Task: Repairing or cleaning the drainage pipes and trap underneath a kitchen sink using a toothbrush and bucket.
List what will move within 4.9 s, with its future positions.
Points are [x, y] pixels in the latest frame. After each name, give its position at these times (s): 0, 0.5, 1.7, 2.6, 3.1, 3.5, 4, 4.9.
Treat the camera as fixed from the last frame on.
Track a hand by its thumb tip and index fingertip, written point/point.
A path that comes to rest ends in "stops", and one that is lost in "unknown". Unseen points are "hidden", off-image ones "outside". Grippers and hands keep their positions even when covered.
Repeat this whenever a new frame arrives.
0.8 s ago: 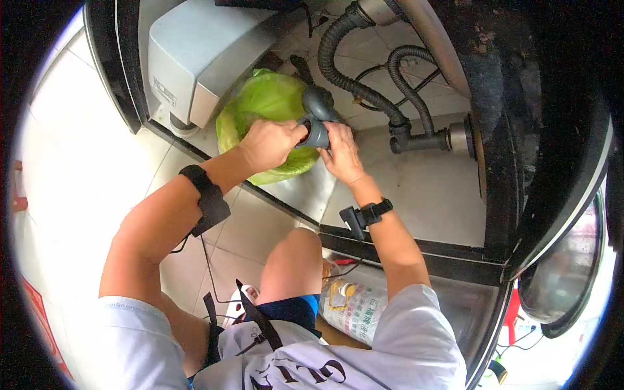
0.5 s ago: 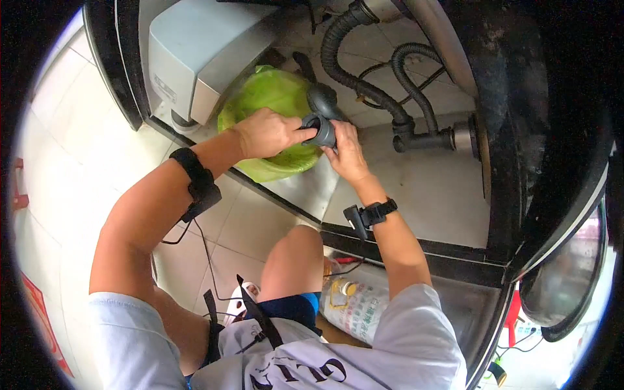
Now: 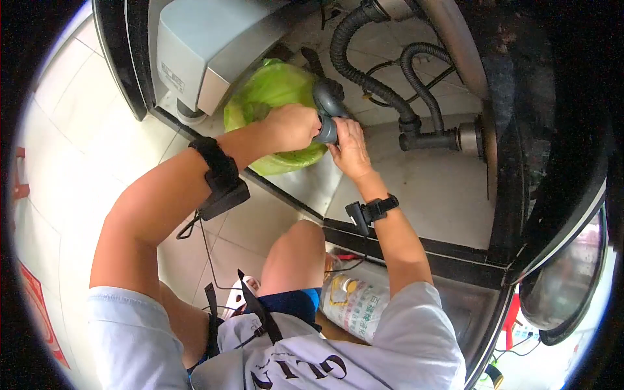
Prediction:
red toothbrush: hidden [300, 121] [282, 122] [329, 139] [324, 133] [323, 134] [319, 135] hidden
gray drain trap pipe: [330, 122] [341, 125] [363, 147] [349, 130] [335, 124] [334, 126] [333, 127] [329, 123]
left hand: [308, 130]/[311, 131] [279, 119]/[281, 117] [257, 131]/[262, 121] [304, 146]/[317, 138] [313, 135]/[325, 129] [299, 138]/[312, 131] [318, 140]/[320, 138] [303, 133]/[305, 128]
right hand: [332, 143]/[334, 118] [348, 147]/[354, 124] [357, 159]/[368, 146] [354, 148]/[362, 128] [342, 145]/[342, 120] [340, 148]/[341, 123] [341, 148]/[339, 124] [334, 146]/[336, 119]

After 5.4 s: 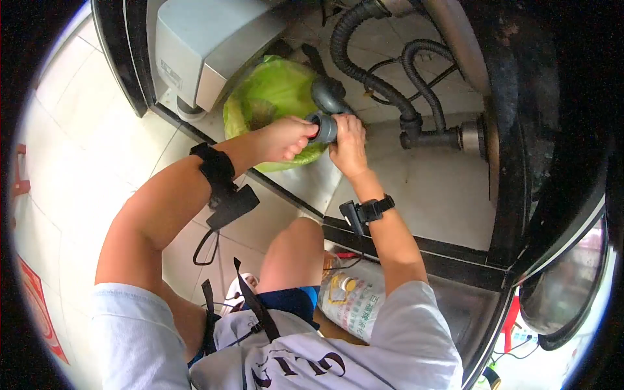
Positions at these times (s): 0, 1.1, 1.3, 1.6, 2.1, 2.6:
red toothbrush: hidden hidden [319, 135] [313, 130] [277, 116] [278, 119]
gray drain trap pipe: [328, 120] [333, 118] [334, 125] [345, 130] [364, 135] [365, 145]
left hand: [314, 127]/[309, 133] [299, 125]/[322, 121] [314, 134]/[322, 124] [291, 129]/[295, 123] [259, 121]/[260, 114] [258, 128]/[263, 115]
right hand: [334, 143]/[335, 115] [336, 141]/[341, 116] [338, 146]/[340, 122] [349, 151]/[355, 129] [355, 154]/[367, 135] [357, 154]/[371, 140]

